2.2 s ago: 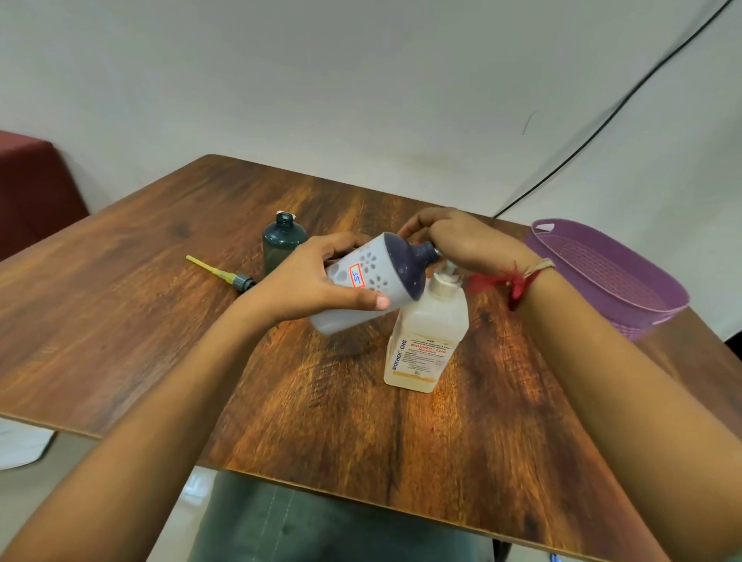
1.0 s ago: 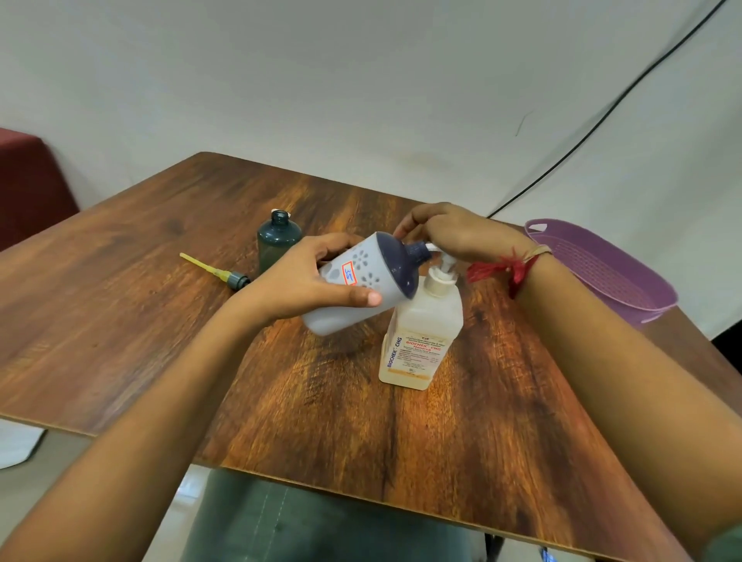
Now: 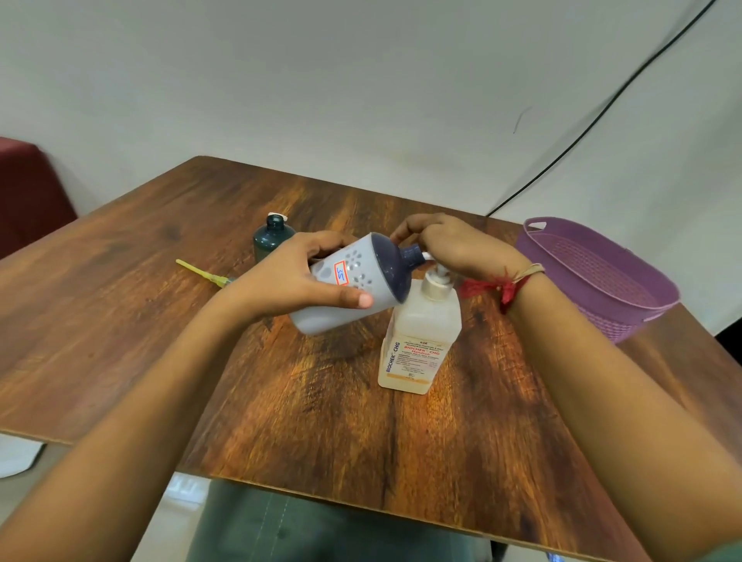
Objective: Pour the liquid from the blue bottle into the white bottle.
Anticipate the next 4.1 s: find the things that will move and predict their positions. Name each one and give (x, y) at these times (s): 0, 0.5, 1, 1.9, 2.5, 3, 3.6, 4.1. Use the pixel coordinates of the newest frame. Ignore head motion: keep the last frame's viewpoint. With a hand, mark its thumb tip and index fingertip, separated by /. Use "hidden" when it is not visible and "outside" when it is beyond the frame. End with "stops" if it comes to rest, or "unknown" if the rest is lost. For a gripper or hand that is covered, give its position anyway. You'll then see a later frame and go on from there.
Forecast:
left hand: (369, 298)/(364, 265) (372, 300)/(373, 262) (369, 299)/(370, 264) (373, 296)/(375, 264) (374, 297)/(375, 264) (375, 295)/(379, 260) (374, 299)/(377, 262) (372, 299)/(372, 267)
right hand: (422, 238)/(391, 247) (423, 240)/(393, 249) (424, 235)/(394, 246) (413, 215)/(401, 207) (411, 196)/(411, 190) (417, 214)/(399, 206) (414, 217)/(396, 233) (417, 241)/(392, 244)

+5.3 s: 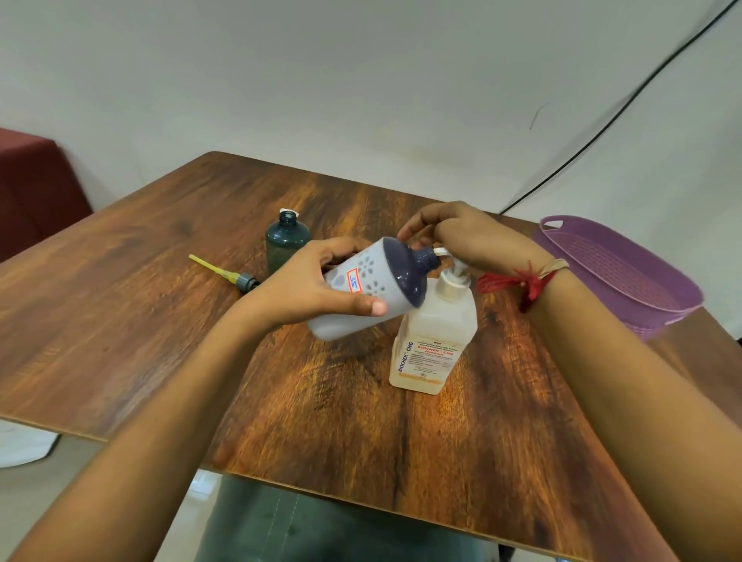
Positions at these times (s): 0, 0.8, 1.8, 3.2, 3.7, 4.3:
right hand: (435, 236)/(401, 242) (436, 234)/(404, 240) (435, 245)/(404, 246) (429, 237)/(399, 224) (431, 238)/(400, 221) (437, 227)/(402, 217)

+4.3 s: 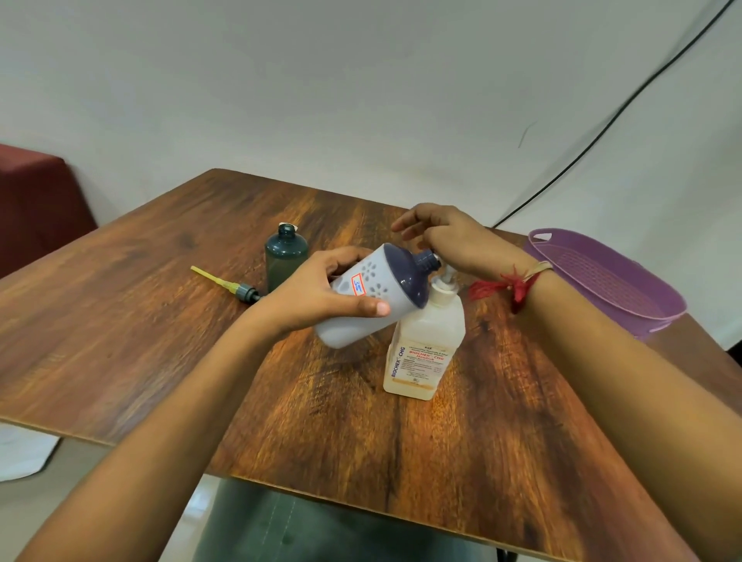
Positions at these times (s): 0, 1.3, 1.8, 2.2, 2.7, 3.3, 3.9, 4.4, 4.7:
right hand: (428, 239)/(394, 230) (425, 240)/(396, 243) (428, 238)/(400, 240) (425, 243)/(397, 245) (428, 239)/(399, 239) (425, 250)/(396, 249) (430, 247)/(403, 255) stops

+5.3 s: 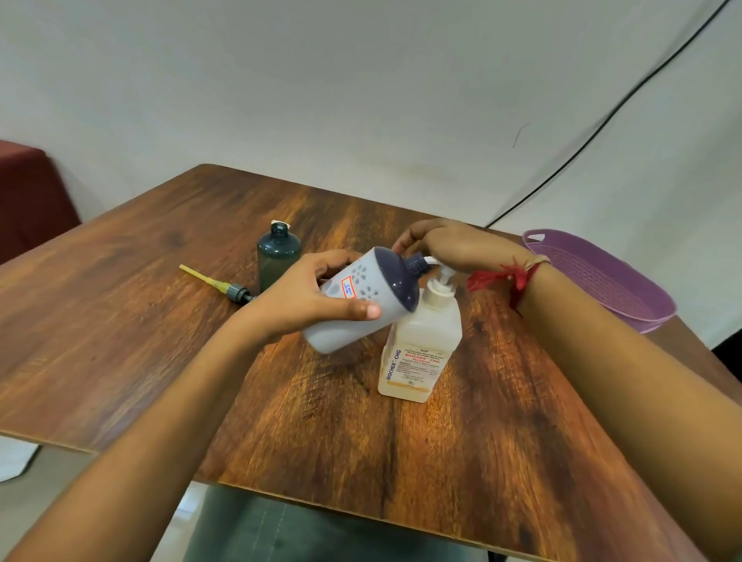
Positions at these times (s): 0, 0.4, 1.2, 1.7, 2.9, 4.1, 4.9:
right hand: (419, 248)/(391, 256) (426, 247)/(397, 252) (420, 250)/(391, 254) (421, 246)/(390, 249) (422, 248)/(391, 230) (431, 244)/(399, 236) (428, 239)/(396, 229)

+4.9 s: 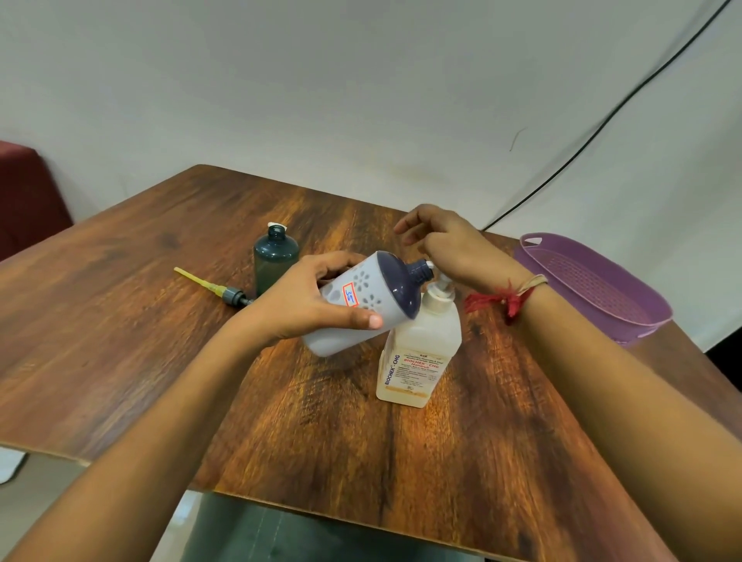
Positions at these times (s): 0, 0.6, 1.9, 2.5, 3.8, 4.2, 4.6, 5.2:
right hand: (428, 243)/(395, 232) (422, 255)/(388, 254) (420, 253)/(389, 257) (422, 246)/(392, 251) (417, 249)/(389, 256) (418, 254)/(388, 259) (419, 257)/(387, 255) (415, 250)/(385, 241)

